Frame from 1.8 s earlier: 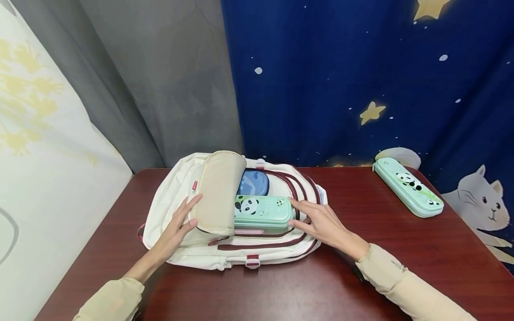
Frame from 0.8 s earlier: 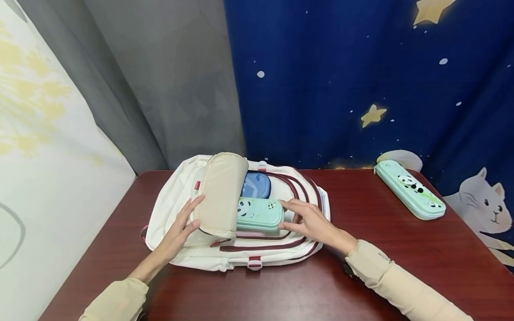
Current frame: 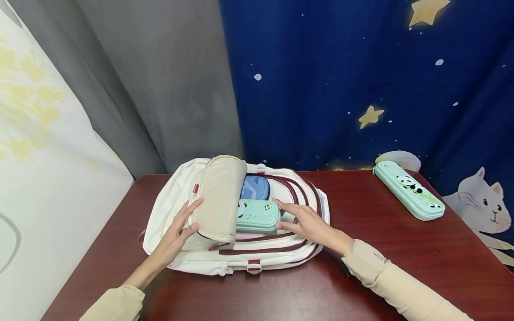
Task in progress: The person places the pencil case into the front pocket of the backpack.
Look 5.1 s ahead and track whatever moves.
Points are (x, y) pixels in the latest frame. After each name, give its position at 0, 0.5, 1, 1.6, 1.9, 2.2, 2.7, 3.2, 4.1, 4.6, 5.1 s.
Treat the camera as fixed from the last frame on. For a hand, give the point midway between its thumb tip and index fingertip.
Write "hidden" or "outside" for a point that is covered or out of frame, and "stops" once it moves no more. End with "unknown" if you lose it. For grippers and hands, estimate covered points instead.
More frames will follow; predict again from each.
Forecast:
mint green panda pencil case: (410, 190) (410, 190) (410, 190) (410, 190) (410, 190) (410, 190) (410, 190) (407, 188) (406, 187) (412, 175) (395, 173)
right hand: (271, 214) (266, 212) (261, 212) (256, 214) (255, 214) (258, 215) (361, 173) (419, 183) (417, 198) (426, 184) (409, 185)

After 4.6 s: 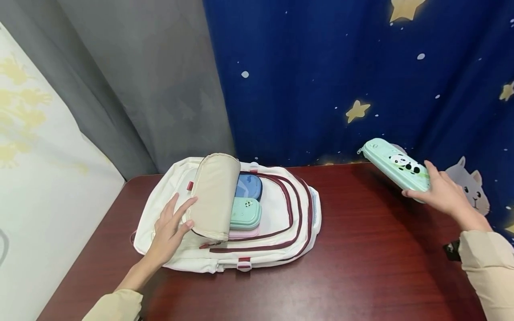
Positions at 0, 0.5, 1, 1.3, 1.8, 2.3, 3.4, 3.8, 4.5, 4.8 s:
mint green panda pencil case: (398, 167) (380, 166) (349, 171) (339, 176) (308, 181) (288, 191) (272, 191) (270, 191) (263, 191) (262, 192)
right hand: (411, 175) (394, 176) (363, 179) (351, 183) (321, 188) (300, 196) (287, 194) (284, 194) (276, 195) (275, 194)

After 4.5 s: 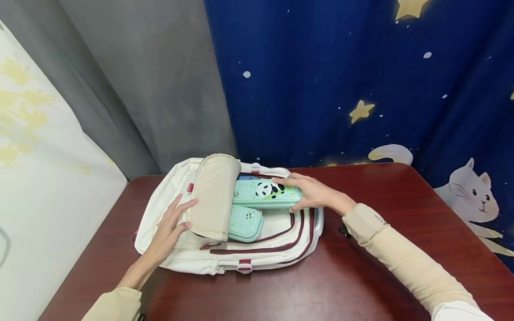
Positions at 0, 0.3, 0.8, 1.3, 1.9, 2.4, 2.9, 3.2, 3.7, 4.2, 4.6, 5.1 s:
right hand: (278, 196) (277, 196) (277, 195) (298, 189) (299, 192) (296, 190) (289, 189) (293, 193) (295, 193) (293, 190) (289, 190) (285, 191)

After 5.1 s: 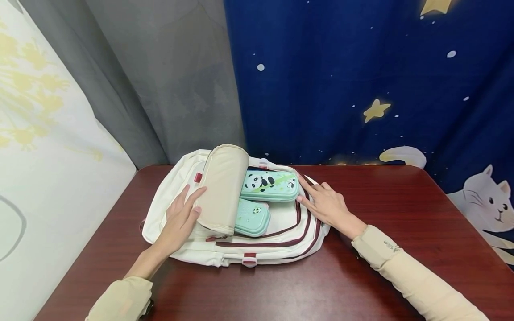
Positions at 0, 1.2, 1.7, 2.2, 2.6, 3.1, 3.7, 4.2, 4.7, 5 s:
right hand: (293, 188) (291, 189) (284, 189) (284, 189) (280, 186) (280, 182) (286, 190) (291, 197) (290, 200) (285, 200)

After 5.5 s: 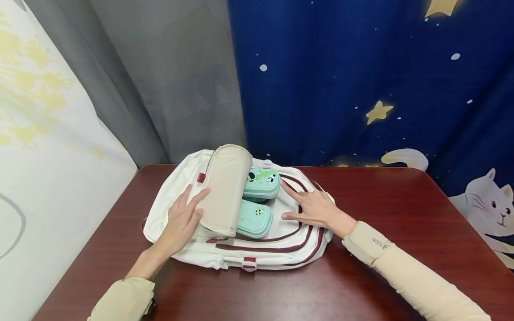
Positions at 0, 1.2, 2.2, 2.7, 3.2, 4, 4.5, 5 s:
right hand: (277, 199) (271, 199) (270, 193) (270, 191) (263, 196) (260, 198) stops

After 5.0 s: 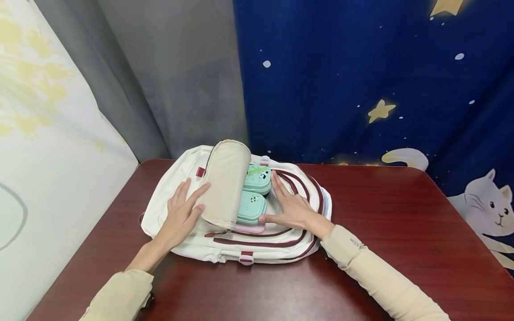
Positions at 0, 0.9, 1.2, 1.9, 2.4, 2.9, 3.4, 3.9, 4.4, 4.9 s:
white backpack with maroon trim and front flap: (232, 204) (232, 205) (233, 205) (230, 205) (231, 206) (236, 207) (238, 206) (243, 208) (242, 206) (239, 206)
left hand: (202, 196) (201, 197) (201, 197) (199, 194) (203, 189) (212, 186) (221, 182) (259, 181) (292, 205) (298, 211)
right hand: (261, 196) (271, 197) (270, 199) (264, 197) (306, 197) (335, 206) unknown

